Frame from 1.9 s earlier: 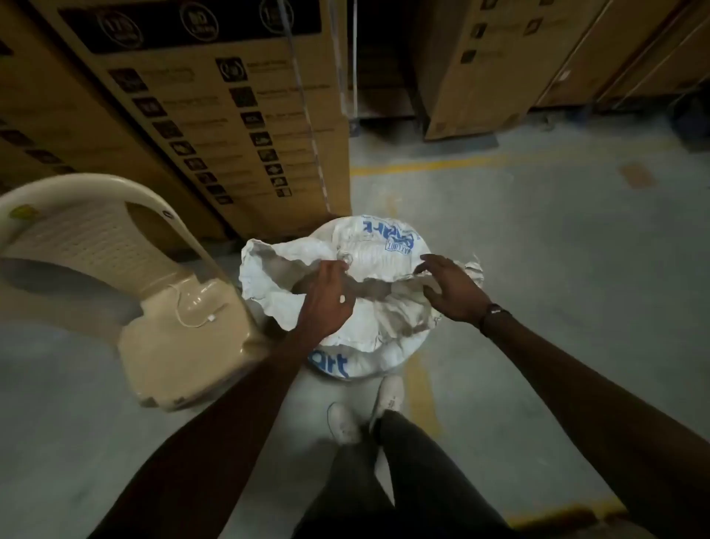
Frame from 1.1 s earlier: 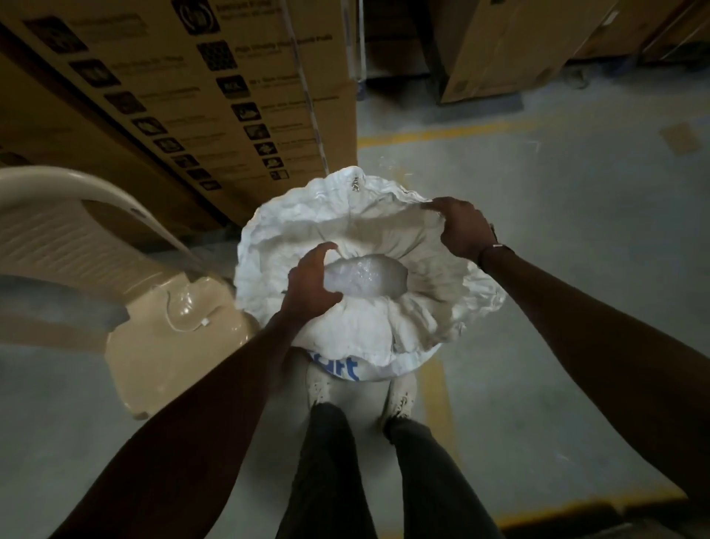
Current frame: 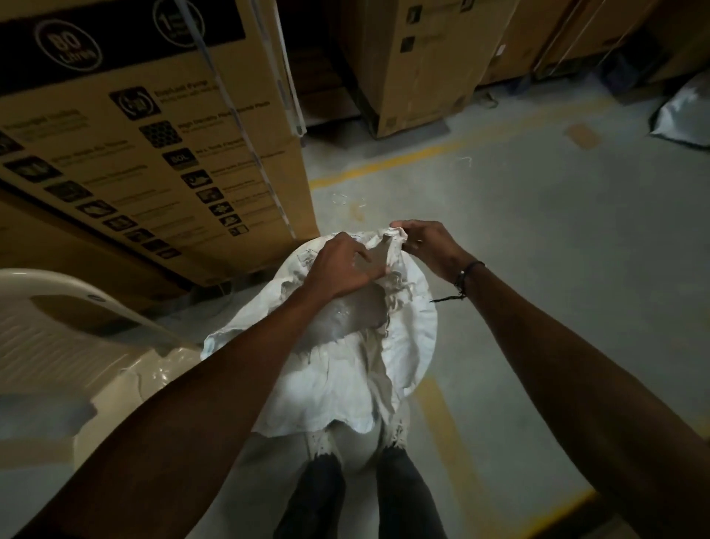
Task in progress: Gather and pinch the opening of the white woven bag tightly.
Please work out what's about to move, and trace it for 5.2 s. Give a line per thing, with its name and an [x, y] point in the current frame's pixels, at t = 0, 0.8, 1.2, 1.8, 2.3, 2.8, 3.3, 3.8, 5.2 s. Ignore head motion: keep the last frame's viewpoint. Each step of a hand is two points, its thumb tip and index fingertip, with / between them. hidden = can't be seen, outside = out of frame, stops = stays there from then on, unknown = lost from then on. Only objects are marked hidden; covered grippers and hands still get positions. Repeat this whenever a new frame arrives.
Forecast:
white woven bag with blue print: [349, 328] [368, 325] [371, 328] [359, 324] [350, 322] [342, 317] [341, 312] [339, 309] [332, 315]
left hand: [393, 269]/[372, 266] [378, 271]/[380, 265] [385, 236]/[365, 211] [387, 276]/[356, 278] [333, 246]/[326, 242] [338, 224]/[322, 218] [303, 266]/[301, 262] [313, 268]/[299, 268] [321, 356]/[302, 295]
right hand: [406, 241]/[393, 233] [398, 226]/[394, 217] [392, 235]/[382, 235] [359, 226]/[374, 244] [352, 215]/[358, 237] [334, 232]/[342, 236] [336, 221]/[347, 229] [328, 221]/[338, 228] [313, 237]/[329, 237]

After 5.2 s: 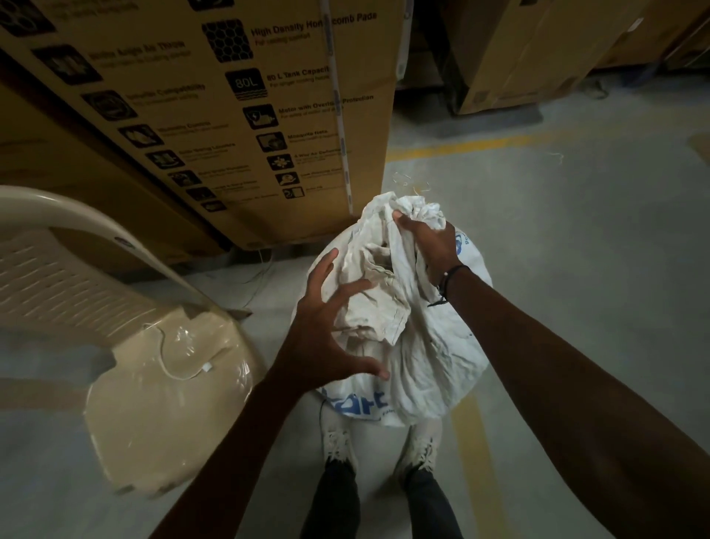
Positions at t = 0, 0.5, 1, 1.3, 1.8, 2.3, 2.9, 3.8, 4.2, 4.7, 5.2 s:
left hand: [393, 375]/[376, 286] [308, 237]/[300, 256] [365, 294]/[358, 221] [370, 274]/[364, 256] [334, 220]/[327, 218] [395, 257]/[380, 223] [398, 228]/[395, 228] [423, 227]/[390, 223] [404, 210]/[411, 228] [404, 271]/[407, 224] [419, 225]/[390, 224]
right hand: [393, 212]/[409, 216] [412, 217]/[422, 218] [404, 213]/[415, 216] [404, 210]/[413, 215] [415, 214]/[409, 217] [413, 217]/[396, 229] [403, 240]/[396, 242] [370, 280]/[415, 230] [357, 261]/[386, 230] [383, 284]/[382, 256] [358, 275]/[397, 235]

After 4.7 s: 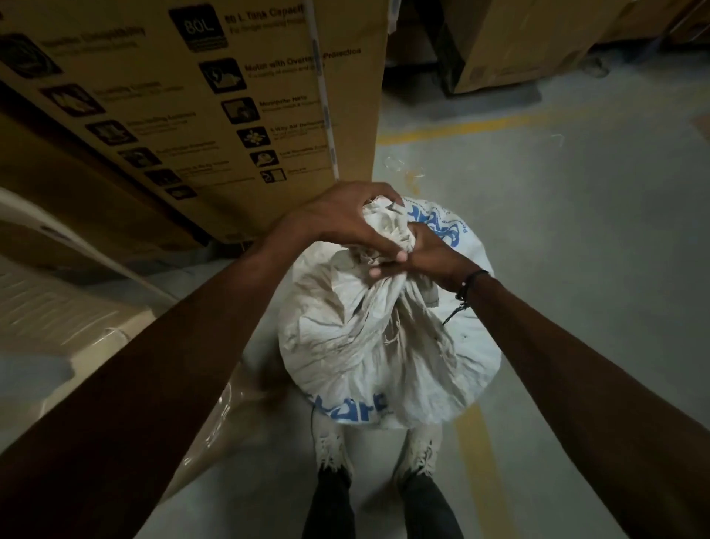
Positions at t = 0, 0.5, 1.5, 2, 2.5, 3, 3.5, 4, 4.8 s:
white woven bag with blue print: [388, 317] [399, 312] [403, 305] [403, 302] [401, 304] [396, 310] [402, 308] stops
left hand: [403, 261]/[405, 205] [419, 206]/[384, 207] [429, 270]/[394, 243] [424, 261]/[402, 252] [396, 286]/[370, 249] [430, 306]/[386, 260] [419, 295]/[402, 277] [425, 274]/[417, 282] [432, 306]/[393, 250]
right hand: [377, 277]/[375, 245] [346, 268]/[393, 218] [372, 240]/[373, 217] [383, 310]/[392, 264] [382, 272]/[398, 260] [386, 274]/[382, 271] [399, 341]/[418, 283] [379, 284]/[408, 275] [397, 283]/[405, 251]

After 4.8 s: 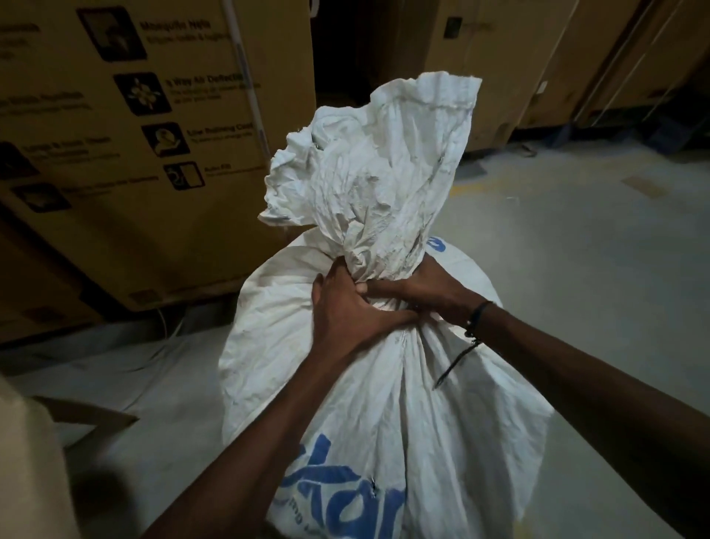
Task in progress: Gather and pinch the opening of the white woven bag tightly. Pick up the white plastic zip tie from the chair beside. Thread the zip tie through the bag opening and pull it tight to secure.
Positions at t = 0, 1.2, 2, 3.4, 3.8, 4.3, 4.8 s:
white woven bag with blue print: [384, 350] [389, 356] [369, 407] [378, 393] stops
white plastic zip tie: outside outside outside [142, 342] [232, 304] [290, 296] [249, 295]
left hand: [423, 310]/[351, 250] [399, 301]/[362, 259] [344, 338]/[322, 305] [124, 360]/[141, 347] [223, 307]/[230, 299] [275, 289]/[282, 289] [330, 283]/[330, 279]
right hand: [363, 292]/[369, 252] [373, 296]/[384, 293] [333, 326]/[348, 331] [223, 322]/[218, 315] [333, 293]/[321, 277] [446, 277]/[444, 276] [407, 262]/[399, 239]

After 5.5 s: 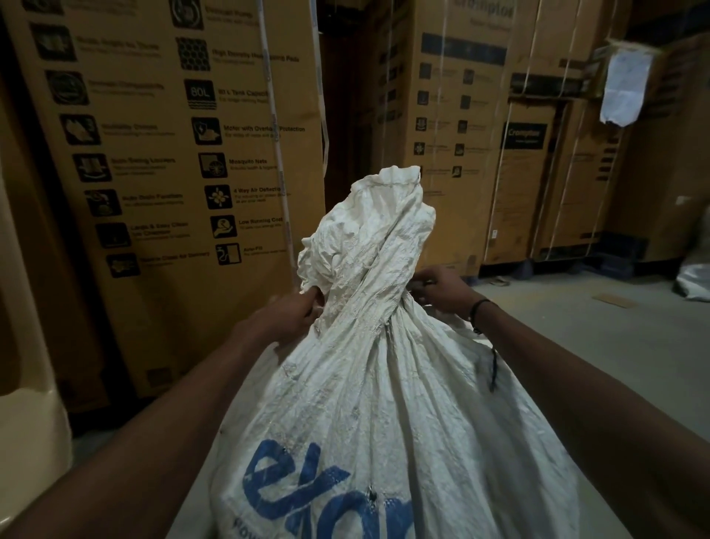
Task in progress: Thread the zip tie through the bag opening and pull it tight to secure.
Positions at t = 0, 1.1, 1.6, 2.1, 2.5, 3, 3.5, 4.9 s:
white plastic zip tie: hidden [415, 283] [396, 302] [410, 295] [399, 292] [399, 298] [405, 300] [401, 306]
left hand: [317, 305]/[314, 308] [313, 306]/[329, 316] [351, 317]/[381, 320] [375, 290]/[375, 300] [374, 296]/[386, 298] [385, 300]/[388, 305] [387, 300]/[397, 303] [395, 303]/[395, 319]
right hand: [413, 288]/[410, 297] [425, 288]/[421, 268] [379, 308]/[399, 286] [404, 297]/[409, 296] [395, 297]/[403, 294] [406, 303]/[402, 293] [411, 307]/[408, 301] [406, 311]/[401, 299]

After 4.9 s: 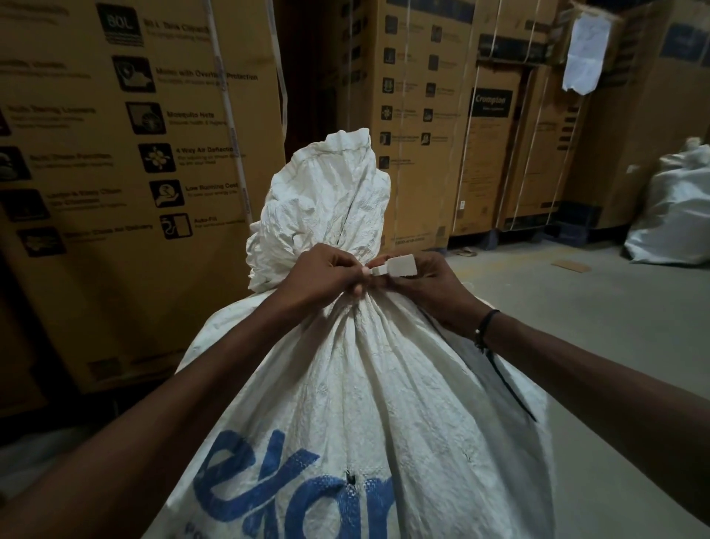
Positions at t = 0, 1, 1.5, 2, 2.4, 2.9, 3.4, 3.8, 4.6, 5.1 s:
white woven bag with blue print: [355, 378] [354, 378] [361, 381] [364, 384] [361, 376] [361, 375] [367, 380] [368, 382] stops
white plastic zip tie: [375, 270] [371, 269] [350, 285] [333, 283] [324, 281] [323, 279] [333, 280] [333, 280] [330, 280] [336, 282]
left hand: [367, 270]/[368, 287] [391, 282]/[363, 275] [334, 289]/[324, 306] [316, 285]/[313, 291] [319, 282]/[302, 292] [324, 279]/[321, 277] [337, 280]/[320, 288] [335, 281]/[315, 286] [325, 285]/[320, 284] [327, 285]/[321, 287]
right hand: [380, 279]/[374, 266] [374, 273]/[390, 257] [384, 281]/[375, 272] [382, 280]/[375, 286] [361, 273]/[333, 274] [337, 279]/[330, 285] [354, 261]/[357, 279] [358, 270]/[362, 283] [343, 245]/[356, 281] [343, 264]/[379, 286]

